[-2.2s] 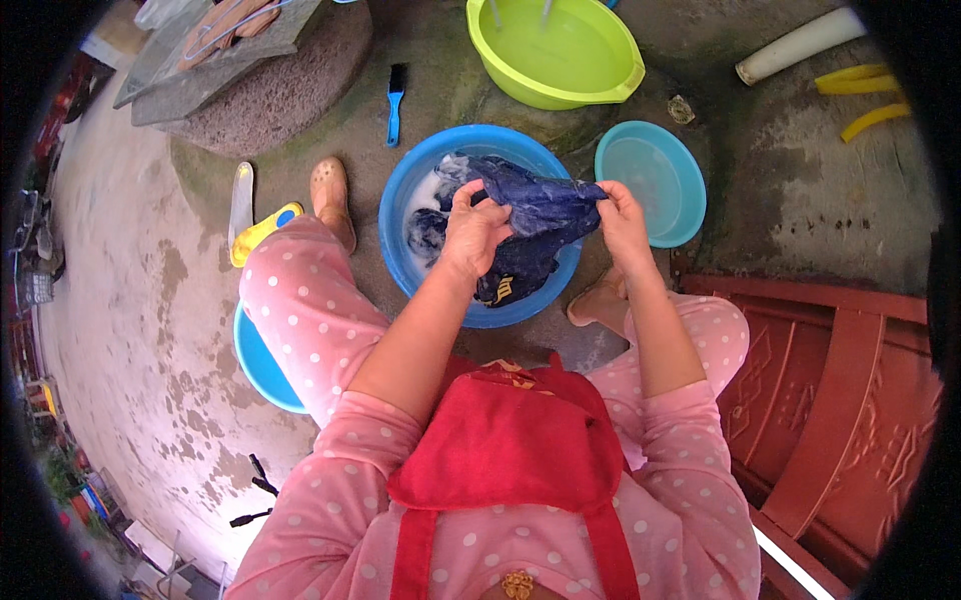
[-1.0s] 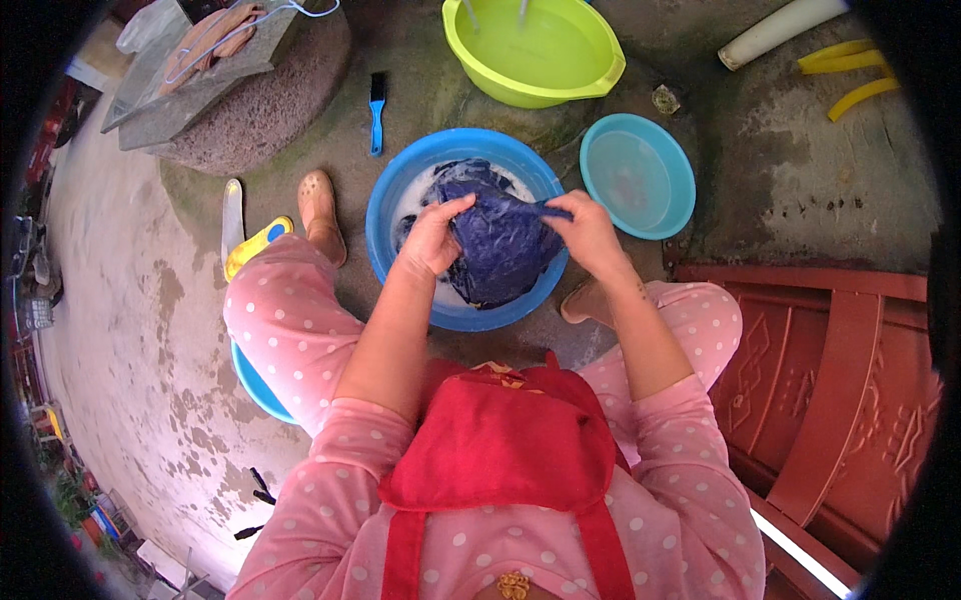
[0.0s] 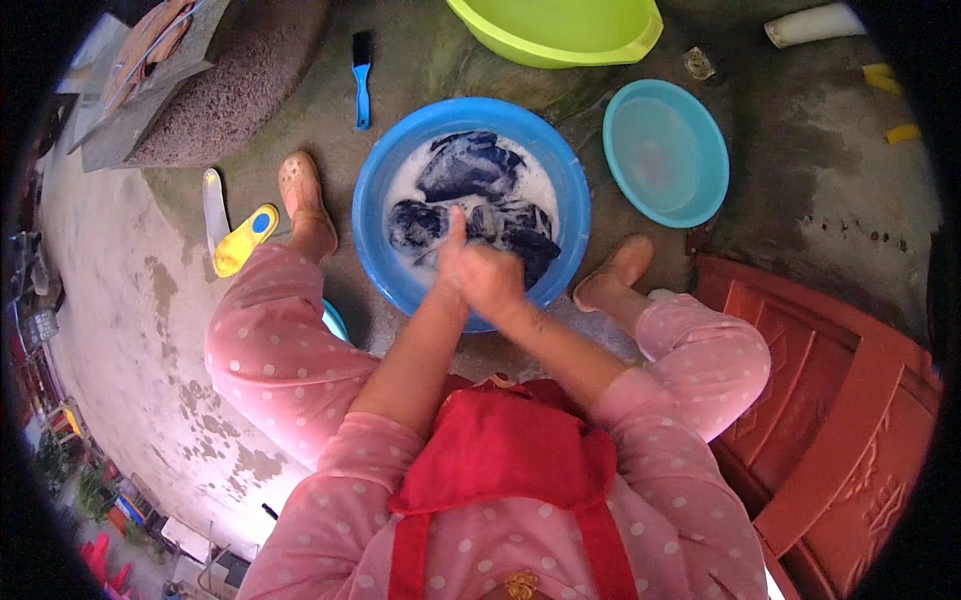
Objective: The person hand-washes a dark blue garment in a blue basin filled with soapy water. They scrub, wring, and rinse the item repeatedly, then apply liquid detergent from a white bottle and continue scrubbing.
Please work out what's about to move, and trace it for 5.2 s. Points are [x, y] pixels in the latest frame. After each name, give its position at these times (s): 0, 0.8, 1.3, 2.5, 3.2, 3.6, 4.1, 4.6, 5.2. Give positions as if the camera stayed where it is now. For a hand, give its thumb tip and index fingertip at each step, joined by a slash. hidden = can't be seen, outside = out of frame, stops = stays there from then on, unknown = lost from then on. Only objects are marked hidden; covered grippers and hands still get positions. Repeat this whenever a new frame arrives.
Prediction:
dark blue garment with yellow print: [473, 202] [479, 217] [474, 230] [477, 222] [485, 221] [482, 224] [487, 226] [492, 229] [474, 215]
left hand: [459, 213]/[495, 220] [495, 200]/[514, 202] [472, 210]/[516, 207] [496, 223]/[513, 206] [451, 194]/[477, 187] [454, 200]/[477, 194] [453, 196]/[496, 188] [443, 197]/[493, 190] [468, 206]/[495, 199]
right hand: [465, 244]/[477, 253] [520, 189]/[514, 195] [448, 288]/[461, 269] [512, 191]/[534, 174] [582, 216]/[537, 205] [530, 210]/[529, 206] [491, 240]/[504, 207] [489, 253]/[519, 245] [478, 235]/[490, 243]

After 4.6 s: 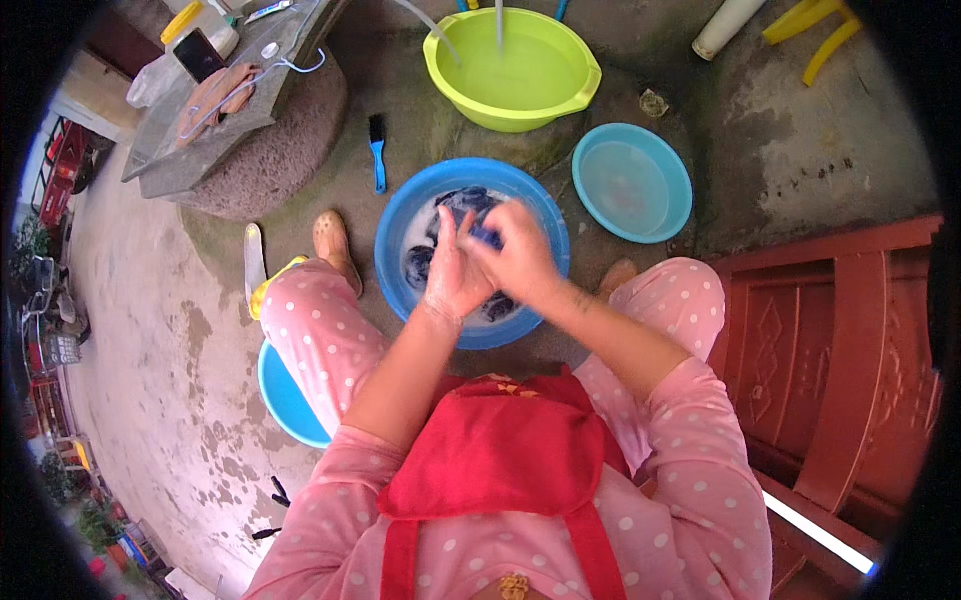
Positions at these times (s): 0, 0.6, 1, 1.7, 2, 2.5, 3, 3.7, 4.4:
dark blue garment with yellow print: [475, 232] [463, 229] [475, 237] [457, 236] [483, 243] [503, 223] [488, 227] [473, 281] [479, 249]
left hand: [438, 213]/[476, 213] [460, 227]/[479, 220] [428, 202]/[474, 194] [465, 224]/[478, 215] [455, 195]/[483, 206] [493, 243]/[476, 208] [444, 224]/[424, 211] [472, 298]/[462, 273] [472, 259]/[463, 257]
right hand: [473, 246]/[493, 235] [464, 237]/[475, 244] [485, 214]/[486, 192] [469, 231]/[478, 231] [476, 201]/[480, 214] [529, 168]/[526, 171] [554, 187]/[555, 175] [505, 279]/[500, 267] [506, 225]/[512, 215]

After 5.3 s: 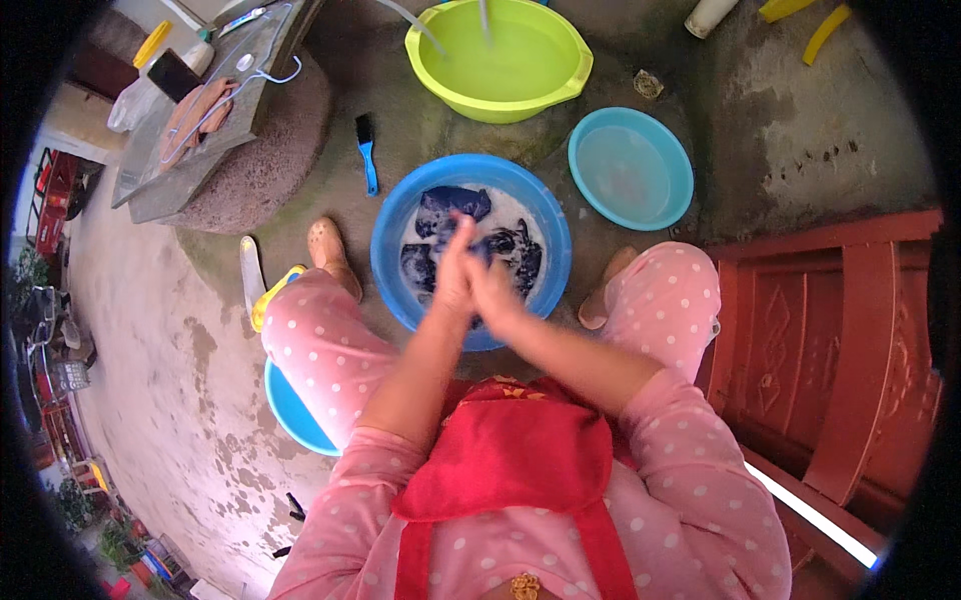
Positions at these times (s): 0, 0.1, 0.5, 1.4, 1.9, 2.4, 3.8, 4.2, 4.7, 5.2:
dark blue garment with yellow print: [473, 240] [472, 240] [468, 235] [479, 243] [466, 251] [469, 237] [493, 241] [484, 246] [498, 236] [504, 230]
left hand: [464, 219]/[487, 216] [456, 218]/[474, 213] [462, 226]/[481, 221] [452, 215]/[472, 205] [473, 218]/[474, 220] [424, 206]/[476, 202] [483, 223]/[494, 210] [440, 200]/[468, 196] [447, 199]/[470, 200] [476, 217]/[504, 216]
right hand: [467, 251]/[480, 238] [462, 244]/[468, 242] [468, 233]/[479, 216] [471, 232]/[467, 222] [526, 181]/[506, 180] [485, 229]/[485, 206] [532, 198]/[520, 180] [522, 204]/[516, 202] [543, 190]/[530, 179] [563, 180]/[576, 136]

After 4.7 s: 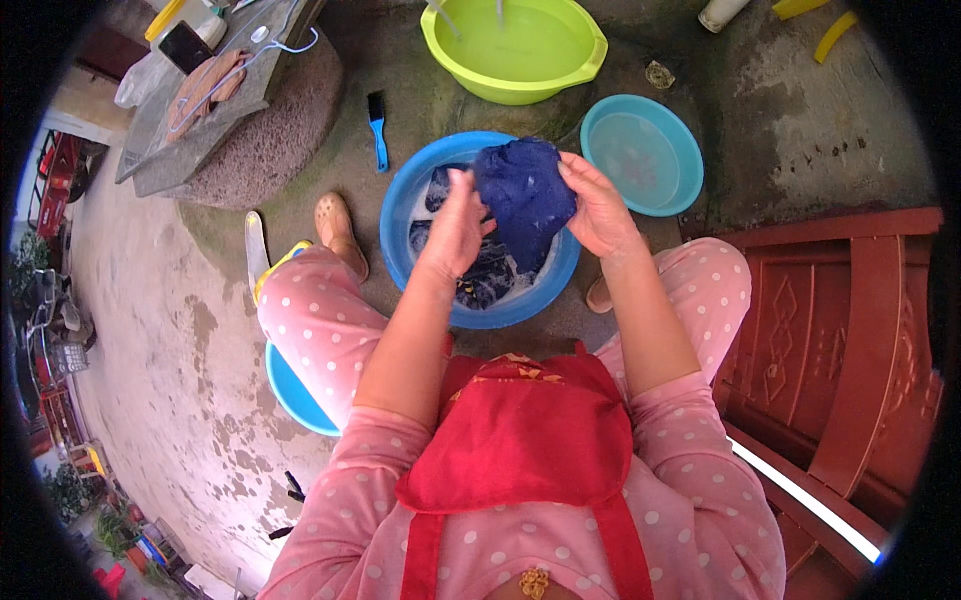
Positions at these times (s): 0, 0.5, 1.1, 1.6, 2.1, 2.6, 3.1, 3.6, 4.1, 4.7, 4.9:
dark blue garment with yellow print: [514, 210] [519, 205] [496, 220] [478, 218] [469, 224] [476, 218] [483, 223] [477, 239] [478, 228] [500, 216] [516, 218]
left hand: [462, 172]/[483, 176] [491, 192]/[517, 193] [476, 203]/[495, 191] [482, 225]/[496, 213] [480, 208]/[509, 208] [476, 213]/[504, 218] [532, 241]/[527, 255] [474, 208]/[509, 208] [486, 224]/[495, 217] [494, 228]/[465, 204] [504, 264]/[491, 246]
right hand: [560, 165]/[547, 154] [581, 154]/[593, 115] [532, 186]/[518, 190] [454, 278]/[465, 270] [493, 197]/[504, 213] [492, 230]/[502, 239] [538, 188]/[532, 186] [471, 294]/[472, 262] [507, 213]/[514, 215] [552, 176]/[545, 180] [569, 160]/[558, 164]

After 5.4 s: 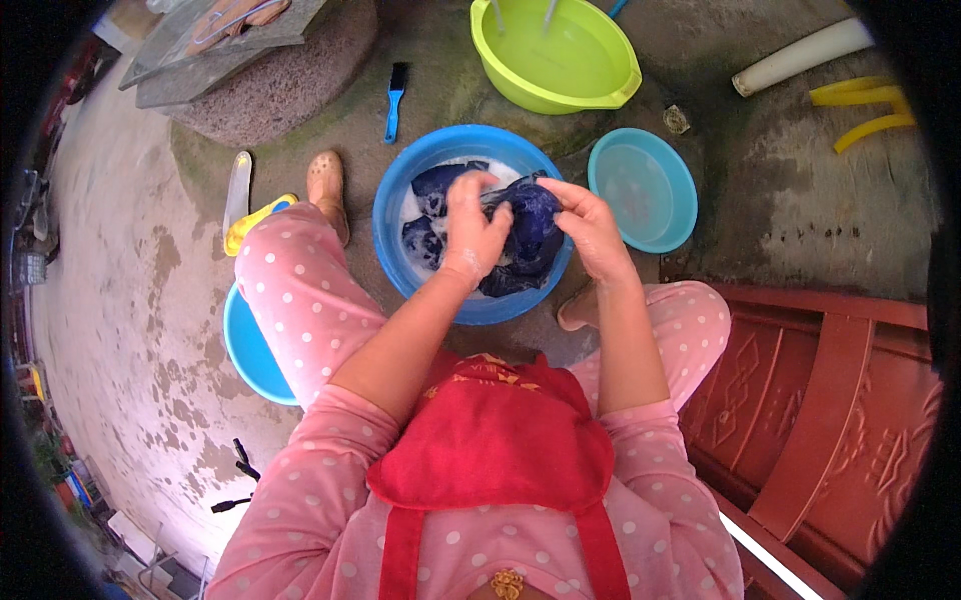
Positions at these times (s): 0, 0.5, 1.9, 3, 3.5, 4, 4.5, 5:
dark blue garment with yellow print: [514, 228] [493, 221] [505, 218] [469, 220] [474, 218] [479, 227] [481, 225] [480, 214]
left hand: [503, 205]/[494, 187] [502, 206]/[523, 206] [454, 162]/[477, 167] [496, 207]/[526, 222] [484, 219]/[507, 221] [491, 223]/[508, 219] [479, 183]/[504, 193] [507, 220]/[510, 208]
right hand: [556, 220]/[539, 183] [503, 276]/[487, 256] [599, 192]/[592, 192] [480, 264]/[489, 256] [479, 241]/[488, 251] [519, 210]/[525, 217] [484, 276]/[492, 228] [515, 220]/[500, 225]

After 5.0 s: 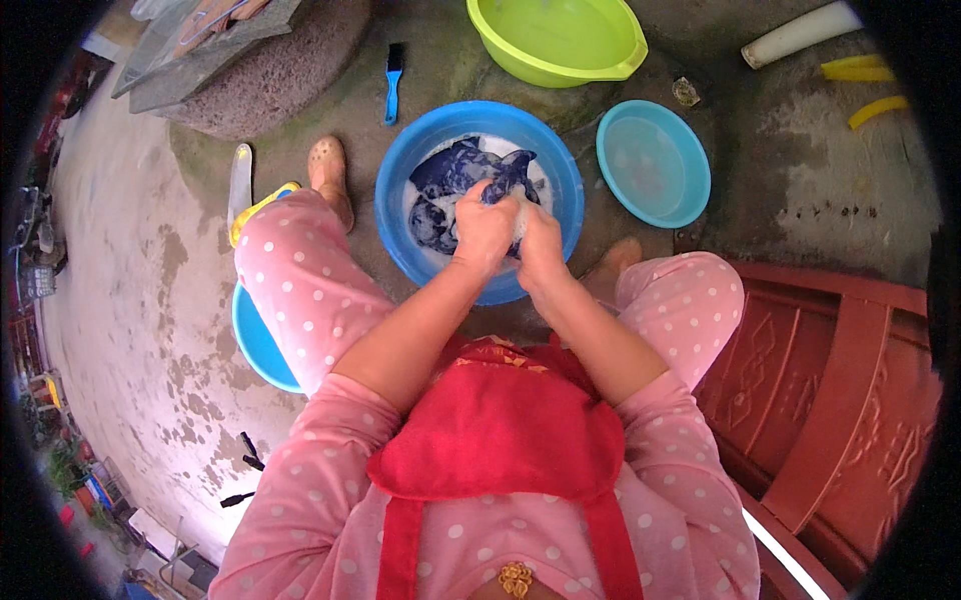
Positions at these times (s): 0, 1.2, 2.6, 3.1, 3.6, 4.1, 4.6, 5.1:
dark blue garment with yellow print: [483, 192] [577, 178] [510, 178] [476, 184] [433, 129] [486, 149] [497, 210] [474, 190]
left hand: [511, 197]/[514, 184] [533, 274]/[527, 229] [402, 127]/[411, 141] [481, 162]/[472, 132] [412, 106]/[435, 91] [367, 104]/[384, 96] [523, 201]/[517, 156] [430, 124]/[438, 117]
right hand: [520, 197]/[505, 203] [715, 147]/[699, 153] [682, 140]/[673, 140] [529, 139]/[519, 115] [525, 209]/[524, 191] [636, 127]/[618, 111] [527, 199]/[509, 154] [552, 182]/[551, 183]

